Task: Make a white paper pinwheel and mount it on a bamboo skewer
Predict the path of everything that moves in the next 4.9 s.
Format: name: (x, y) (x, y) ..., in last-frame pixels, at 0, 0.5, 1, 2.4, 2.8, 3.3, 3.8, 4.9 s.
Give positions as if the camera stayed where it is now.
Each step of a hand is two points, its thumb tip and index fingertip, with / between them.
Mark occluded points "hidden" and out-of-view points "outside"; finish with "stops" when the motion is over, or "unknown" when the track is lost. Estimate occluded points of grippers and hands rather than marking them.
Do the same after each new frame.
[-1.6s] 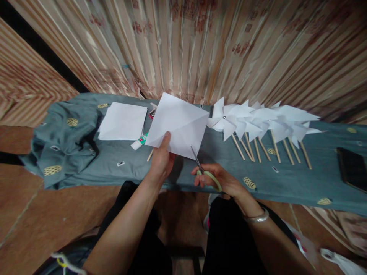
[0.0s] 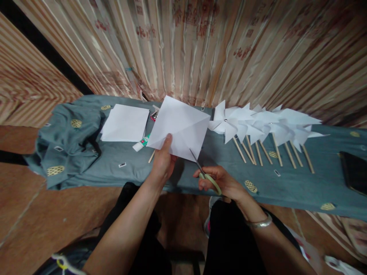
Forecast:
white paper square with diagonal slits: (179, 128) (179, 128) (180, 129) (183, 132) (186, 133) stops
left hand: (170, 135)/(168, 128) (170, 135)/(167, 127) (172, 136)/(167, 127) (175, 138)/(172, 131) (178, 139)/(176, 134) stops
right hand: (195, 185)/(195, 179) (195, 185)/(196, 180) (195, 182)/(196, 179) (193, 179)/(194, 176) (193, 178)/(194, 174) (192, 178)/(194, 175) stops

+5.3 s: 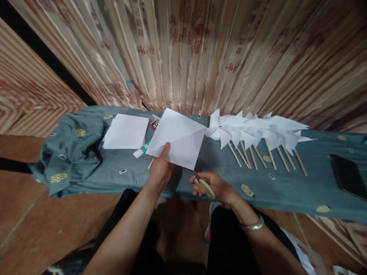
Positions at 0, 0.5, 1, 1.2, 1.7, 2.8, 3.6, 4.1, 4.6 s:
white paper square with diagonal slits: (177, 138) (193, 163) (205, 147) (197, 146) (172, 138) (175, 139) (172, 140) stops
scissors with pale green handles: (198, 179) (236, 155) (236, 150) (227, 149) (207, 172) (201, 180) stops
left hand: (169, 143)/(167, 137) (187, 159)/(185, 155) (180, 153)/(194, 150) (205, 164)/(200, 151) (166, 143)/(165, 137) (168, 145)/(166, 137) (166, 145)/(166, 137) (166, 145)/(164, 136) (164, 145)/(163, 137)
right hand: (190, 189)/(191, 186) (220, 163)/(223, 153) (220, 151)/(222, 147) (212, 151)/(214, 147) (200, 179)/(197, 177) (194, 192)/(192, 190) (192, 192)/(191, 189) stops

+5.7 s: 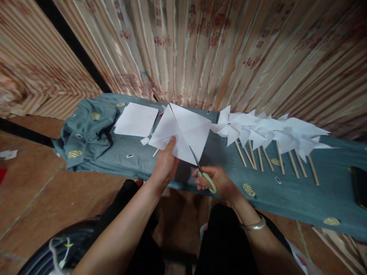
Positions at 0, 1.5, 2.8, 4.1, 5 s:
white paper square with diagonal slits: (182, 133) (188, 137) (183, 132) (201, 139) (181, 128)
scissors with pale green handles: (201, 170) (203, 172) (201, 174) (233, 148) (202, 173)
left hand: (175, 137)/(174, 128) (180, 141)/(181, 135) (175, 138)/(176, 130) (193, 141)/(200, 140) (170, 131)/(174, 125)
right hand: (193, 181)/(194, 180) (192, 177)/(193, 177) (195, 183)/(194, 182) (218, 148)/(219, 147) (198, 182)/(190, 181)

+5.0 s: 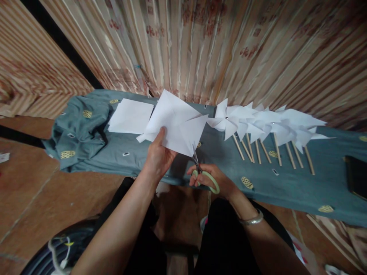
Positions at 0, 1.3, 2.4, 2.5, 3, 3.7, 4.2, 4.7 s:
white paper square with diagonal slits: (177, 124) (178, 123) (176, 123) (176, 123) (183, 126) (185, 128) (186, 128) (188, 131)
left hand: (165, 127)/(170, 121) (167, 129)/(172, 120) (165, 128)/(171, 121) (165, 128)/(169, 121) (172, 132)/(175, 123) (173, 133)/(178, 125) (174, 134)/(178, 126) (176, 136)/(182, 128)

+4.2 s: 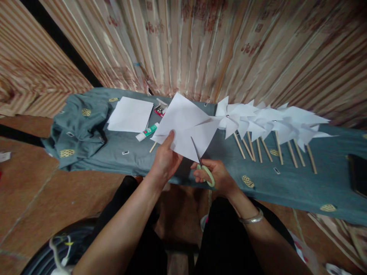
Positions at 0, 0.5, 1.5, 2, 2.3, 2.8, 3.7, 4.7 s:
white paper square with diagonal slits: (186, 126) (188, 129) (189, 129) (181, 130) (185, 142) (186, 147) stops
scissors with pale green handles: (201, 164) (202, 165) (203, 164) (216, 164) (229, 155) (228, 150) (232, 152) (232, 152)
green and white glue stick: (148, 132) (148, 132) (148, 132) (148, 132) (148, 132) (148, 132) (147, 132) (203, 145)
left hand: (174, 132)/(178, 124) (176, 134)/(182, 126) (178, 133)/(182, 126) (171, 134)/(174, 127) (177, 142)/(183, 138) (196, 162)/(202, 168) (146, 140)/(146, 132) (190, 154)/(191, 150)
right hand: (190, 174)/(193, 172) (190, 171)/(193, 171) (191, 170)/(194, 171) (204, 173)/(208, 163) (229, 162)/(235, 149) (232, 154)/(233, 149) (192, 149)/(189, 149) (205, 138)/(204, 142)

